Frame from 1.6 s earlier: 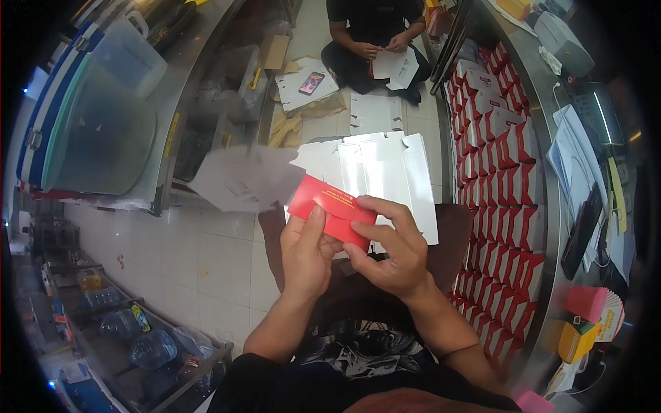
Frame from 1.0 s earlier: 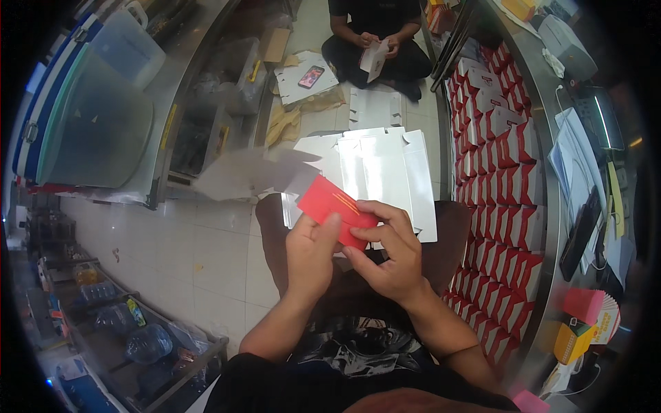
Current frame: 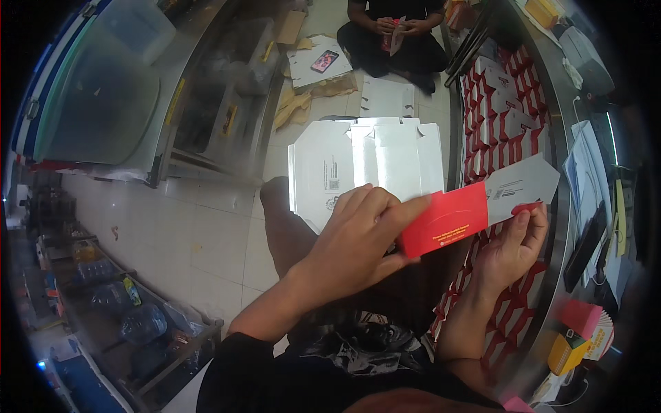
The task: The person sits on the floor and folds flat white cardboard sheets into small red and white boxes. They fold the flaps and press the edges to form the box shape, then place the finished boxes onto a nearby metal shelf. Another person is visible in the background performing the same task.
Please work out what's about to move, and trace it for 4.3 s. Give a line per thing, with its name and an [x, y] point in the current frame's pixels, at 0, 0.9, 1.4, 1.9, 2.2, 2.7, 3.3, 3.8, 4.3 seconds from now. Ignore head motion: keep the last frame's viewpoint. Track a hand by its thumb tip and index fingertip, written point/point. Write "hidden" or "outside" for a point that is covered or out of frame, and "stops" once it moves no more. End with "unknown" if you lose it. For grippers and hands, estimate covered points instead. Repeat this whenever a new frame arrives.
red and white cardboard box: [465, 212] [395, 201] [398, 247] [353, 195] [345, 170] [361, 244] [352, 218] [362, 199] [349, 194]
left hand: [403, 259]/[425, 198] [369, 223]/[396, 188] [341, 228]/[359, 210] [363, 228]/[366, 199] [303, 204]/[318, 182] [337, 220]/[340, 193] [344, 196]/[363, 185] [365, 245]/[377, 234] [347, 234]/[362, 213]
right hand: [517, 214]/[520, 203] [452, 244]/[445, 213] [455, 221]/[438, 215] [402, 219]/[408, 212] [348, 264]/[333, 231] [403, 265]/[409, 193] [377, 250]/[387, 234] [395, 241]/[407, 196] [363, 240]/[380, 232]

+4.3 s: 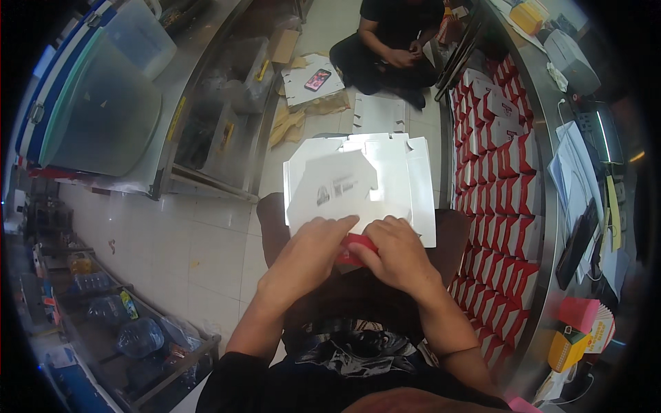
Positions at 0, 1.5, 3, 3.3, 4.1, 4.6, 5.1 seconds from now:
red and white cardboard box: [341, 206] [369, 192] [373, 245] [369, 264] [376, 225] [365, 219] [382, 208]
left hand: [339, 244]/[353, 224] [344, 222]/[330, 200] [342, 228]/[343, 213] [342, 229]/[343, 220] [346, 230]/[346, 213] [334, 216]/[336, 208] [336, 228]/[321, 194]
right hand: [355, 250]/[371, 242] [362, 241]/[362, 215] [409, 229]/[398, 218] [391, 236]/[385, 233] [454, 208]/[437, 193] [412, 217]/[420, 191] [433, 204]/[430, 186]

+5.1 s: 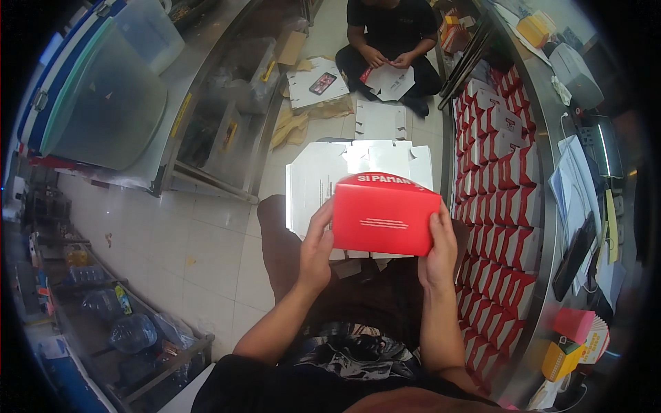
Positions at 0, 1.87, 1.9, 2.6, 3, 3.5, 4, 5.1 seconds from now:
red and white cardboard box: [384, 215] [374, 232] [372, 236] [372, 241] [399, 202] [376, 209] [411, 198] [512, 147]
left hand: [337, 233]/[324, 198] [325, 220]/[334, 206] [327, 221]/[338, 209] [342, 237]/[342, 218] [326, 223]/[327, 198] [358, 234]/[346, 199] [393, 219]/[371, 189] [510, 150]/[491, 133]
right hand: [435, 214]/[432, 195] [408, 254]/[417, 213] [405, 258]/[417, 216] [397, 252]/[410, 214] [405, 234]/[434, 209] [382, 257]/[406, 225] [429, 222]/[437, 208] [432, 224]/[452, 214]

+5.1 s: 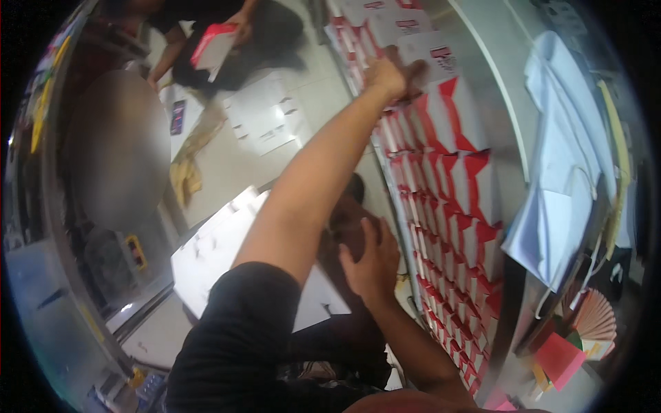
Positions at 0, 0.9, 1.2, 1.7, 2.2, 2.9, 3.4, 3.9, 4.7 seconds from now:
red and white cardboard box blank: [222, 248] [275, 242] [273, 246] [263, 251] [287, 262] [237, 334] [211, 327] [215, 296] [222, 321]
left hand: [426, 69]/[388, 54] [232, 233]/[222, 230] [224, 236]/[215, 235] [200, 250]/[194, 244] [191, 335]/[182, 337] [182, 383]/[176, 390] outside/[186, 385] [196, 377]/[184, 356] [206, 374]/[197, 364]
right hand: [346, 248]/[369, 220] [348, 230]/[372, 204] [352, 231]/[375, 206] [343, 229]/[366, 203] [363, 227]/[365, 205] [256, 392]/[220, 365] outside [249, 389]/[224, 392] [230, 390]/[207, 390]

